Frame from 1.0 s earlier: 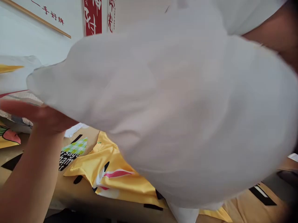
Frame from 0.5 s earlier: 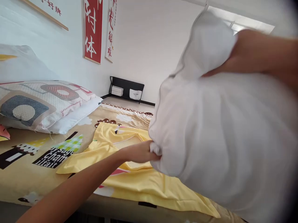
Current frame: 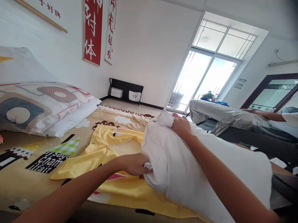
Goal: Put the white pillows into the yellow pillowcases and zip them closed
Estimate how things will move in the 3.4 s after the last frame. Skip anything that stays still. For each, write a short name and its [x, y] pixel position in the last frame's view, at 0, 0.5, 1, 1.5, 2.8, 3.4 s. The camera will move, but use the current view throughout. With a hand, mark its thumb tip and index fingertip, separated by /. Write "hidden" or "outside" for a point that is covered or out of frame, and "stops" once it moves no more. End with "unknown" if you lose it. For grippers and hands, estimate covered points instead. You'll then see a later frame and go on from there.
white pillow: [205, 170] [206, 172] [206, 174] [203, 173] [182, 157] [180, 159]
left hand: [152, 170]/[151, 177] [166, 145]/[164, 153] [154, 141]/[154, 143] [154, 140]/[156, 144] [122, 162]/[122, 163] [115, 148]/[122, 142]
right hand: [173, 124]/[173, 125] [167, 133]/[165, 134] [169, 139]/[170, 146] [156, 165]/[160, 156] [142, 144]/[139, 144] [137, 146]/[135, 144]

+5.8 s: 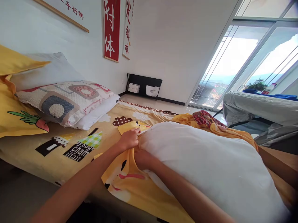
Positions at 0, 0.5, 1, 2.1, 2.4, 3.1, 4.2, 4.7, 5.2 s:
white pillow: [207, 167] [201, 164] [203, 167] [209, 175] [209, 176] hidden [212, 165] [216, 173] [213, 178]
yellow pillowcase: [128, 167] [130, 163] [128, 163] [130, 159] [129, 154] [134, 147] [141, 168] [140, 163] [140, 162]
left hand: [134, 140]/[139, 135] [141, 151]/[145, 142] [138, 136]/[140, 129] [168, 131]/[166, 131] [168, 134]/[165, 135] [171, 140]/[172, 139] [146, 156]/[140, 160] [168, 191]/[160, 186] [160, 147]/[152, 153]
right hand: [133, 162]/[132, 163] [157, 130]/[152, 123] [158, 147]/[158, 140] [171, 144]/[166, 137] [189, 146]/[184, 132] unknown

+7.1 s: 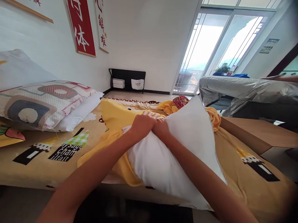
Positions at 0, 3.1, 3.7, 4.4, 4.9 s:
white pillow: [175, 152] [169, 106] [138, 119] [140, 123] [138, 123]
yellow pillowcase: [119, 139] [105, 94] [103, 123] [104, 139] [102, 139]
left hand: [150, 121]/[152, 120] [89, 86]/[91, 86] [104, 90]/[98, 89] [116, 93]/[108, 109] [117, 106]/[119, 107]
right hand: [153, 122]/[152, 122] [176, 87]/[177, 80] [145, 96]/[141, 90] [120, 89]/[131, 98] [123, 84]/[129, 97]

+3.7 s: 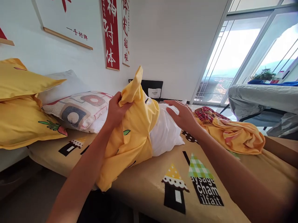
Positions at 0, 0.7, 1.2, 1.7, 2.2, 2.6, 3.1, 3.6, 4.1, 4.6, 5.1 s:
white pillow: [161, 130] [166, 135] [164, 135] [166, 134] [168, 130] [165, 116] [166, 116] [168, 117] [167, 116] stops
yellow pillowcase: [130, 130] [133, 144] [133, 145] [133, 140] [137, 143] [152, 141] [154, 143] [157, 146] [154, 146] [148, 145] [148, 147]
left hand: [134, 102]/[129, 102] [146, 107]/[138, 119] [146, 117]/[146, 118] [127, 101]/[127, 109] [146, 133]/[146, 132] [159, 146]/[161, 148] [162, 128]/[163, 130] [168, 131]/[164, 134] [159, 136]/[151, 136] [145, 144]/[148, 142] [151, 137]/[154, 134]
right hand: [168, 108]/[164, 102] [150, 103]/[157, 111] [155, 101]/[157, 111] [157, 106]/[160, 115] [156, 101]/[157, 100] [165, 105]/[167, 103] [178, 131]/[178, 129] [166, 147]/[170, 152] [176, 149]/[178, 157] [157, 165]/[161, 171] [155, 133]/[155, 135]

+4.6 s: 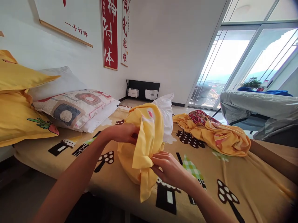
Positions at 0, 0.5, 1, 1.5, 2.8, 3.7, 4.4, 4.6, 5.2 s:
white pillow: [161, 118] [160, 117] [160, 116] [160, 115] [163, 116] [162, 116] [170, 120] [176, 122] [189, 126]
yellow pillowcase: [142, 146] [142, 147] [144, 147] [144, 146] [145, 147] [143, 148] [152, 148] [160, 152] [165, 152]
left hand: [139, 144]/[142, 143] [145, 137]/[149, 135] [139, 128]/[139, 128] [150, 133]/[150, 128] [154, 138]/[154, 135] [155, 134]/[148, 133] [178, 168]/[162, 165] [185, 171]/[168, 174] [176, 142]/[176, 152]
right hand: [150, 165]/[153, 172] [149, 133]/[149, 135] [161, 130]/[161, 135] [158, 131]/[160, 135] [162, 133]/[157, 134] [155, 136]/[159, 144] [169, 153]/[171, 155] [182, 165]/[180, 164] [177, 152]/[174, 151]

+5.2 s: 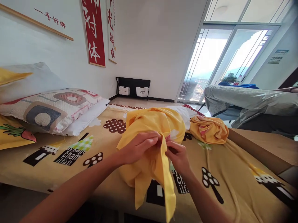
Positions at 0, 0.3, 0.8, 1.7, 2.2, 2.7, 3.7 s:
white pillow: [172, 121] [173, 118] [170, 118] [171, 118] [170, 118] [167, 118] [165, 118]
yellow pillowcase: [150, 149] [150, 146] [146, 147] [149, 148] [143, 148] [142, 146] [138, 146]
left hand: [159, 138]/[160, 147] [156, 144]/[156, 140] [150, 136]/[147, 141] [149, 132]/[140, 138] [143, 129]/[138, 134] [141, 130]/[140, 132] [141, 138]/[141, 140]
right hand: [162, 148]/[160, 147] [161, 139]/[161, 138] [159, 141]/[156, 139] [164, 134]/[162, 132] [163, 135]/[161, 136] [139, 138]/[144, 137] [144, 139]/[141, 138]

